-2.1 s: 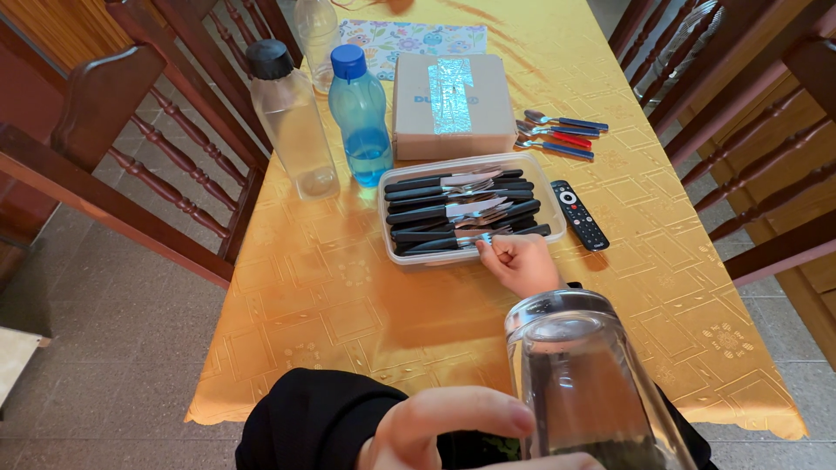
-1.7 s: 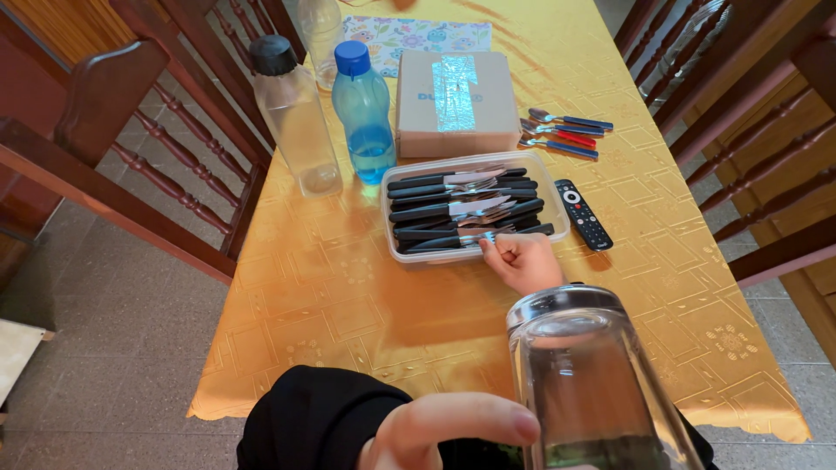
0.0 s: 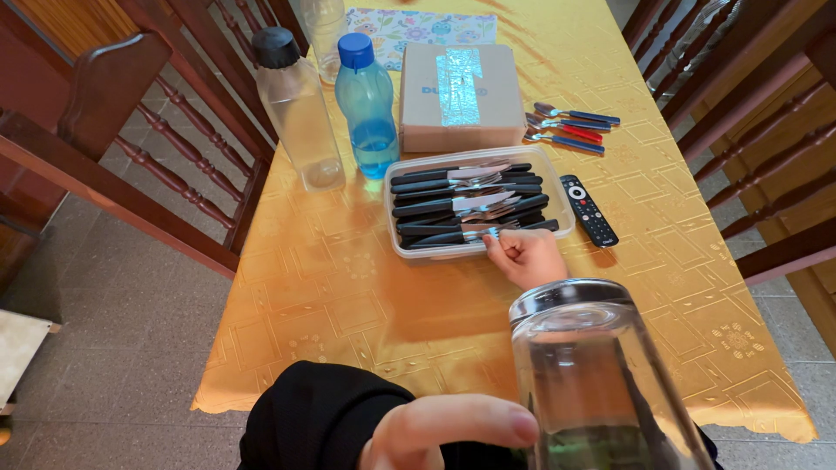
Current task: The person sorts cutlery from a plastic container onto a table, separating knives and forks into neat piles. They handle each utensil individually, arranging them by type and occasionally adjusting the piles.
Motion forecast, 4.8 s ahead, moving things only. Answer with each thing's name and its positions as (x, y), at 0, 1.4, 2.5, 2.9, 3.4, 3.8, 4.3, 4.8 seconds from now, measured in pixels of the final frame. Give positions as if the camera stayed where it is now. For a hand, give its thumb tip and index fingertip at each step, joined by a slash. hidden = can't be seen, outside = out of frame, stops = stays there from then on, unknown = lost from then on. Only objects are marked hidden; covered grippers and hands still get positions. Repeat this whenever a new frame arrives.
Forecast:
clear drinking glass: (596, 385) (302, 200) stops
black-handled serrated knife: hidden hidden (410, 211) (387, 181) (456, 331) (430, 331) stops
black-handled serrated knife: hidden hidden hidden hidden hidden hidden (425, 178) (410, 195)
left hand: outside/(516, 415) (326, 198)/(282, 173) (345, 208)/(354, 214) (348, 207)/(349, 222) (359, 205)/(361, 218) stops
right hand: (487, 237)/(522, 257) (483, 244)/(513, 259) (420, 216)/(422, 205) (440, 188)/(418, 160) (505, 339)/(504, 324) (487, 273)/(483, 274) (411, 177)/(402, 175) (460, 182)/(468, 176)

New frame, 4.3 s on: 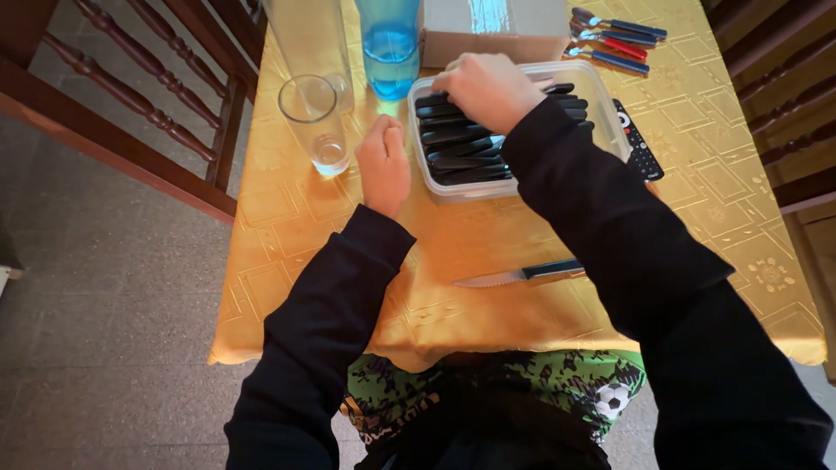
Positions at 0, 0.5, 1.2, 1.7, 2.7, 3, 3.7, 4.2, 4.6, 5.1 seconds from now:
black-handled serrated knife: (473, 95) (519, 108) (531, 254) (525, 275) stops
black-handled serrated knife: hidden hidden hidden hidden (492, 106) (545, 172) (517, 263) stops
right hand: (452, 94)/(439, 92) (565, 93)/(586, 84) (561, 248)/(557, 249) (559, 269)/(544, 266) (497, 118)/(482, 95) (600, 172)/(618, 159) (558, 262)/(544, 259) (525, 139)/(519, 136) (451, 121)/(430, 106) (448, 120)/(442, 116)

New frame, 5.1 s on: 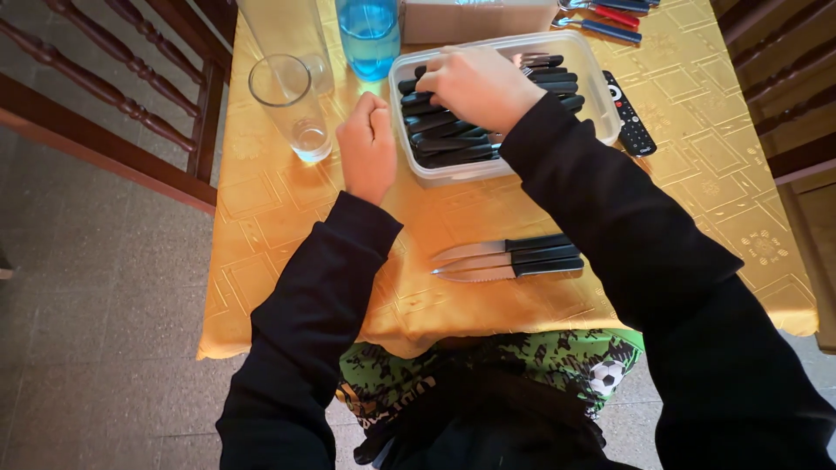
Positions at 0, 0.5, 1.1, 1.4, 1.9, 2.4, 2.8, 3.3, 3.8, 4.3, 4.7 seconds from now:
black-handled fork: (468, 91) (539, 99) (508, 230) stops
black-handled fork: hidden hidden hidden hidden (478, 109) (546, 97) (525, 210) (505, 222) (502, 217) (501, 226) (501, 224)
right hand: (435, 98)/(429, 93) (552, 135)/(573, 120) (544, 233)/(532, 227) (554, 218)/(538, 209) (462, 117)/(446, 112) (550, 83)/(560, 96) (556, 208)/(564, 201) (530, 222)/(524, 216) (543, 229)/(513, 209) (547, 224)/(513, 217) (506, 117)/(501, 114)

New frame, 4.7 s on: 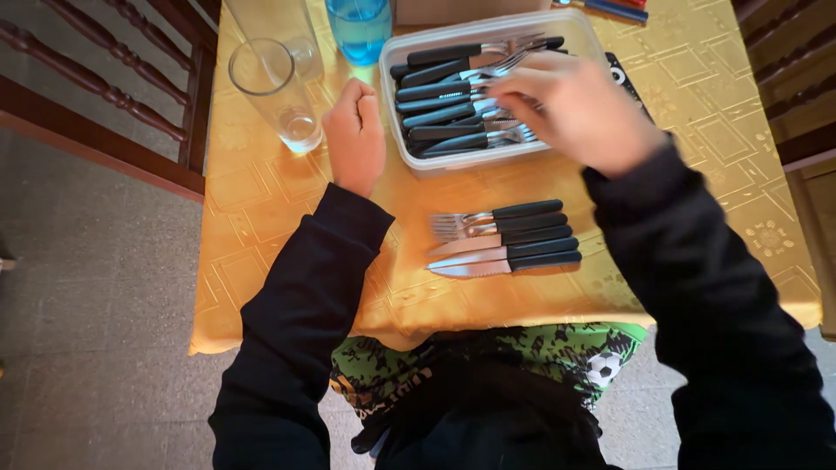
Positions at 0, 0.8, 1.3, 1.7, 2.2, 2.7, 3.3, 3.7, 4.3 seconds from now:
black-handled fork: hidden (492, 86) (511, 143) (501, 198) (492, 208) stops
black-handled serrated knife: hidden hidden hidden hidden hidden hidden (464, 57) (514, 65) (495, 187)
left hand: (363, 101)/(369, 114) (417, 110)/(423, 102) (454, 139)/(424, 164) (434, 136)/(425, 160) (420, 118)/(416, 154) (405, 112)/(410, 149) (386, 106)/(395, 124) (375, 103)/(387, 117) (378, 101)/(388, 120)
right hand: (497, 102)/(492, 99) (503, 76)/(514, 73) (551, 155)/(554, 131) (532, 204)/(523, 186) (541, 202)/(509, 197) (519, 87)/(512, 86) (434, 73)/(430, 65) (575, 116)/(606, 101) (516, 192)/(509, 180)

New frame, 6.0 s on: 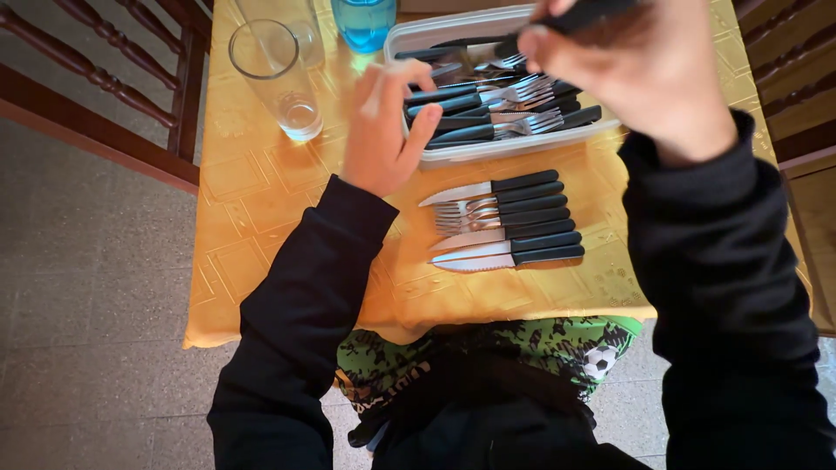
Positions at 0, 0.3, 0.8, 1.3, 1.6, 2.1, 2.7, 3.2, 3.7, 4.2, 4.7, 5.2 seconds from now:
black-handled fork: (503, 47) (533, 121) (503, 191) (496, 192) stops
black-handled fork: hidden hidden hidden hidden hidden (469, 67) (492, 75) (525, 185) (508, 207) stops
black-handled serrated knife: hidden hidden hidden hidden hidden hidden hidden hidden hidden hidden (459, 57) (474, 71)
left hand: (431, 100)/(430, 83) (453, 121)/(446, 130) (438, 115)/(437, 130) (413, 97)/(424, 118) (385, 104)/(397, 124) (381, 98)/(388, 126) (419, 91)/(417, 102) (440, 131)/(439, 147) (431, 114)/(431, 139) (386, 109)/(397, 127) (385, 109)/(395, 126) (436, 96)/(432, 97)
right hand: (520, 53)/(558, 48) (555, 131)/(580, 108) (524, 197)/(518, 183) (533, 187)/(525, 169) (530, 70)/(525, 63) (448, 78)/(425, 64) (505, 74)/(527, 52) (540, 198)/(525, 173) (526, 213)/(514, 192) (466, 60)/(456, 51) (428, 59)/(420, 60) (523, 36)/(549, 39)

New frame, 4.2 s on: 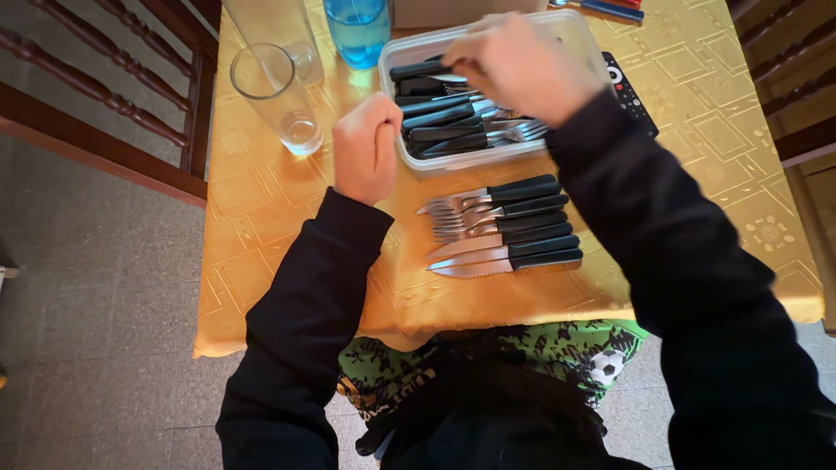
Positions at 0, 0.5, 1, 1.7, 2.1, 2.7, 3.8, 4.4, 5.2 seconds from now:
black-handled serrated knife: hidden (451, 69) (456, 83) (520, 212) (508, 233) stops
black-handled fork: hidden hidden hidden hidden hidden hidden hidden (495, 69) (526, 215)
left hand: (380, 121)/(391, 138) (379, 121)/(389, 137) (426, 108)/(423, 109) (459, 180)/(472, 121) (449, 151)/(442, 122) (436, 129)/(435, 132) (418, 117)/(420, 135) (411, 108)/(407, 97) (459, 159)/(451, 161)
right hand: (456, 72)/(447, 64) (423, 73)/(415, 74) (503, 48)/(527, 50) (545, 225)/(540, 202) (524, 238)/(518, 222) (526, 236)/(523, 226) (479, 121)/(476, 117) (500, 70)/(488, 53) (558, 234)/(543, 208)

